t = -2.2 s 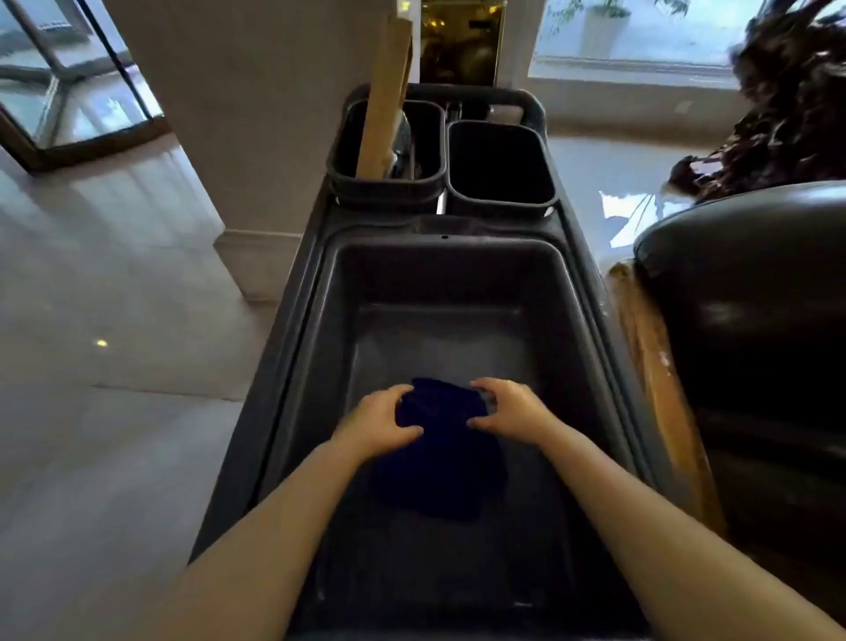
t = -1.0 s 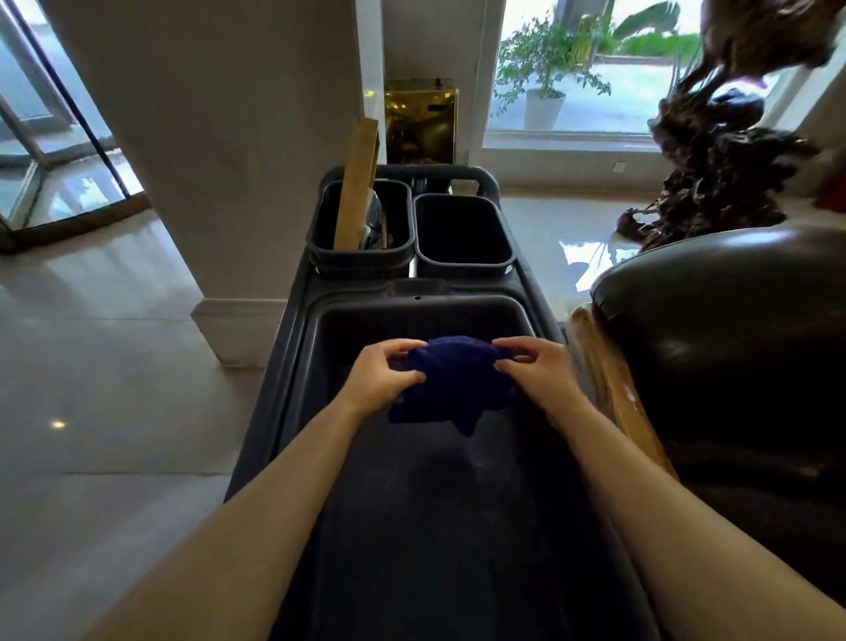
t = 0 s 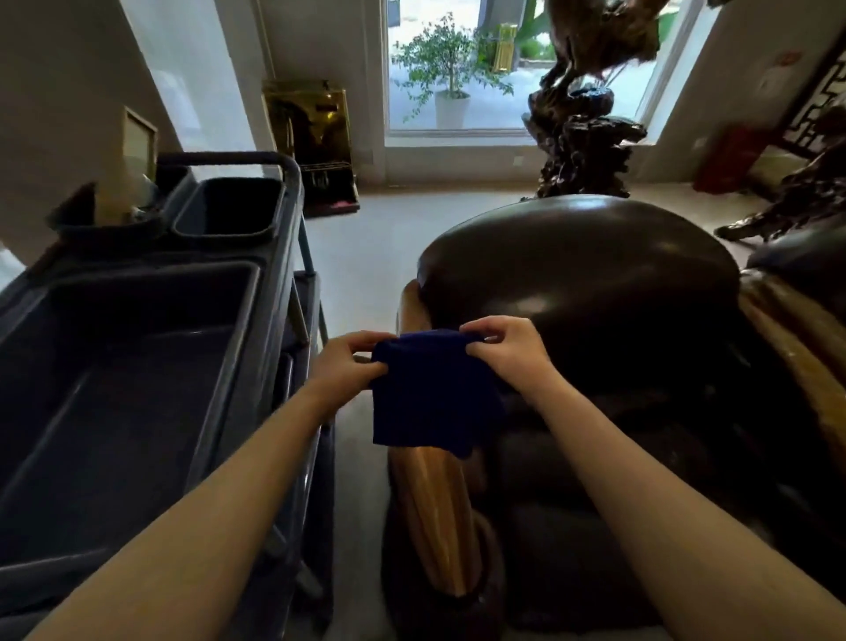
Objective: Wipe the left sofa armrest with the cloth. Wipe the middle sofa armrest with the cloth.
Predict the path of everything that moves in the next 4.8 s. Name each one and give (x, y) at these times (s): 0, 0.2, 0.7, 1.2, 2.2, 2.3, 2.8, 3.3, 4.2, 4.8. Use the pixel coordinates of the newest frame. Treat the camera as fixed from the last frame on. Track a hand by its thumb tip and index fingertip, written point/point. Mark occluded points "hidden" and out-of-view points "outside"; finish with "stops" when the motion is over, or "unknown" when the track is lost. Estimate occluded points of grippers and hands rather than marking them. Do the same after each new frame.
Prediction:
blue cloth: (435, 391) (437, 407) (430, 381) (421, 352) (421, 388) (422, 396) (439, 416) (488, 327) outside outside
left hand: (383, 367)/(401, 338) (400, 391)/(415, 364) (403, 370)/(413, 349) (407, 343)/(400, 319) (417, 382)/(412, 358) (417, 392)/(412, 364) (426, 398)/(431, 389) (470, 316)/(474, 307) outside outside
right hand: (465, 347)/(455, 328) (466, 375)/(459, 359) (450, 363)/(444, 352) (430, 345)/(432, 323) (425, 386)/(424, 362) (428, 395)/(425, 369) (449, 404)/(443, 394) (500, 325)/(497, 311) outside outside

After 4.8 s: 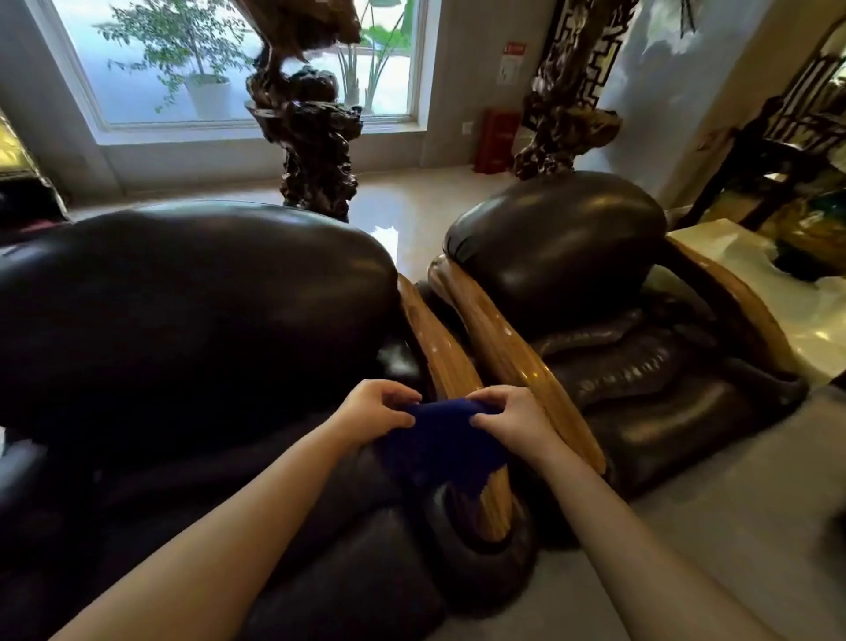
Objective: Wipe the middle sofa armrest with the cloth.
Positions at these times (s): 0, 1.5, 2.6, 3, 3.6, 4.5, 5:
blue cloth: (443, 444) (450, 367) (431, 326) (426, 317) (432, 323) (533, 273) (521, 282)
left hand: (410, 422)/(419, 398) (419, 356)/(405, 353) (422, 314)/(409, 301) (418, 326)/(411, 304) (423, 323)/(420, 312) (521, 273)/(508, 256) (509, 281)/(497, 265)
right hand: (469, 419)/(460, 400) (462, 340)/(461, 347) (429, 308)/(435, 294) (434, 317)/(431, 298) (437, 320)/(434, 311) (540, 265)/(534, 249) (527, 272)/(520, 257)

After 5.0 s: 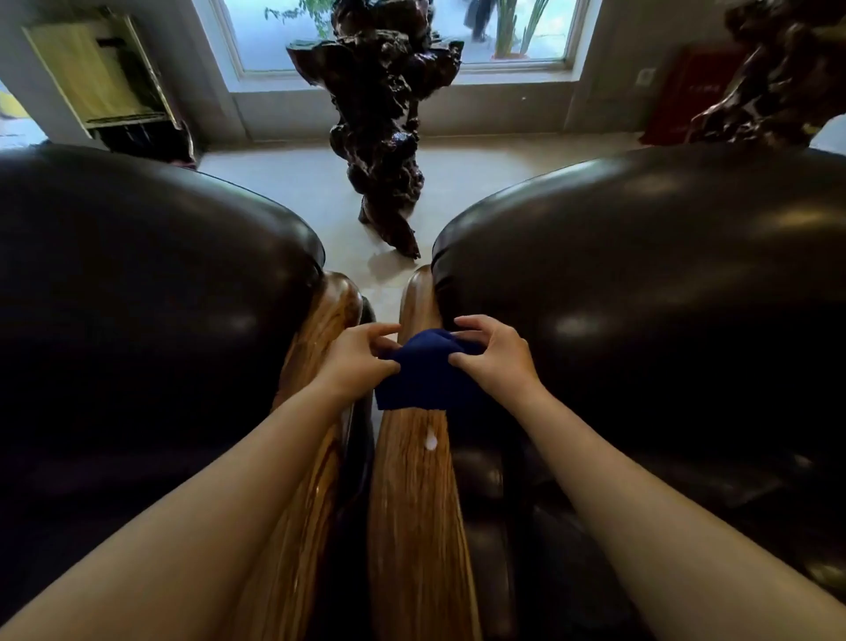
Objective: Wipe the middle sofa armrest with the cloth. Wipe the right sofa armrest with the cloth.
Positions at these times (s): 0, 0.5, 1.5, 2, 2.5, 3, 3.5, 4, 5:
blue cloth: (430, 374) (421, 422) (425, 456) (431, 513) (444, 574) (497, 530) outside hidden outside
left hand: (399, 367)/(399, 323) (392, 398)/(391, 373) (415, 440)/(413, 408) (413, 532)/(418, 472) (422, 574)/(438, 531) (472, 514)/(485, 479) outside unknown
right hand: (448, 357)/(453, 318) (452, 392)/(455, 365) (432, 434)/(440, 401) (448, 526)/(450, 466) (463, 572)/(459, 526) (524, 508)/(519, 487) outside unknown

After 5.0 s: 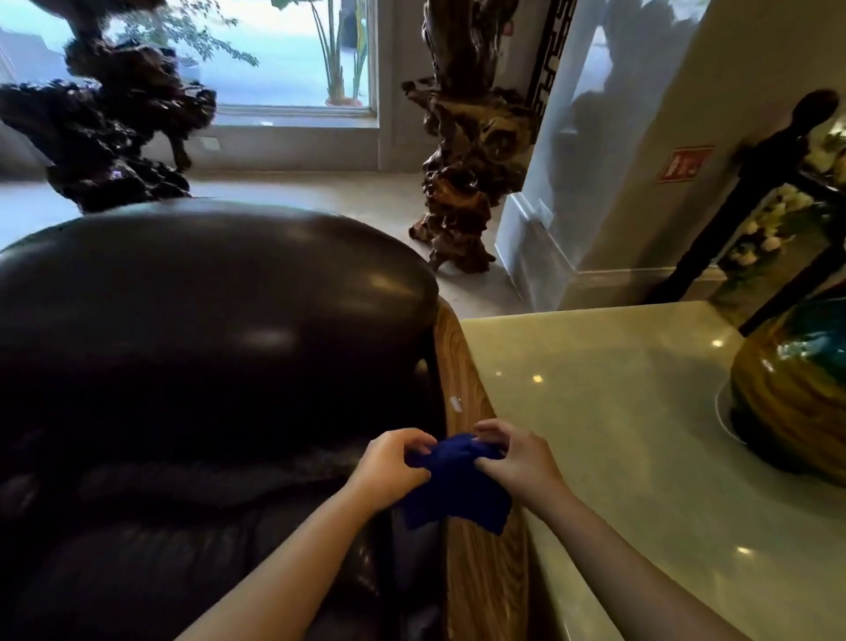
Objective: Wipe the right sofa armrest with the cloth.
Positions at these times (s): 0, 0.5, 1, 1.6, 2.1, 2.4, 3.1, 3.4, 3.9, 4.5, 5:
blue cloth: (455, 484) (471, 412) (458, 374) (456, 375) (461, 404) (465, 427) (471, 443) (474, 455) (488, 525) (516, 400) (7, 467)
left hand: (430, 472)/(440, 438) (450, 404)/(456, 382) (438, 360)/(442, 343) (449, 359)/(440, 337) (455, 393)/(444, 370) (459, 419)/(449, 393) (463, 464)/(460, 416) (462, 469)/(464, 433) (475, 532)/(483, 507) (486, 411)/(497, 370) outside
right hand: (474, 465)/(470, 428) (484, 399)/(478, 375) (470, 355)/(464, 345) (457, 352)/(460, 334) (460, 384)/(468, 360) (465, 408)/(471, 383) (479, 459)/(469, 412) (483, 466)/(472, 429) (499, 517)/(485, 500) (526, 403)/(507, 369) (48, 474)/outside

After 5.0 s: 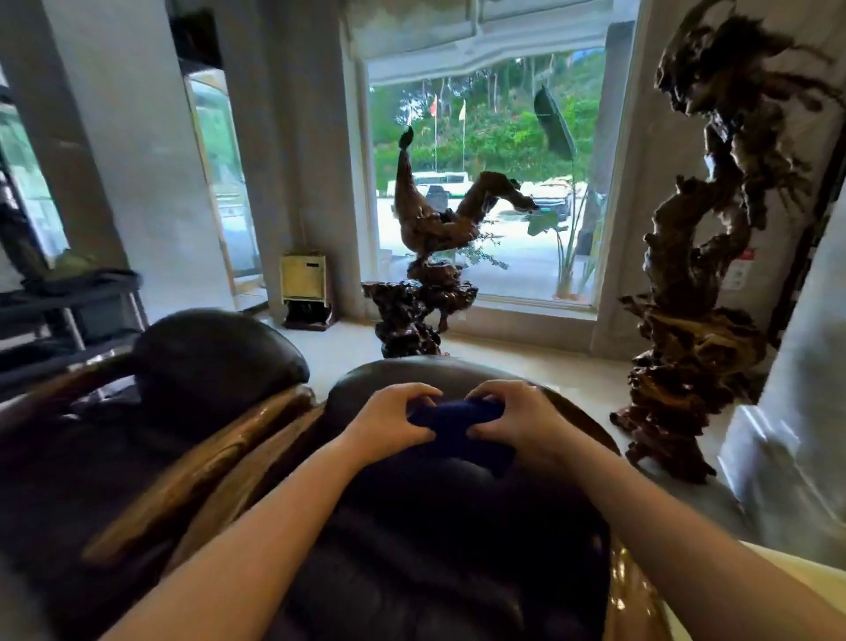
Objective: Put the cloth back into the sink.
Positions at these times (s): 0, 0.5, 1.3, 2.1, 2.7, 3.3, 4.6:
blue cloth: (457, 432) (2, 575) outside outside outside outside outside
left hand: (432, 438)/(442, 398) outside outside outside outside outside outside
right hand: (469, 435)/(463, 404) (35, 568)/(47, 521) outside outside outside outside outside

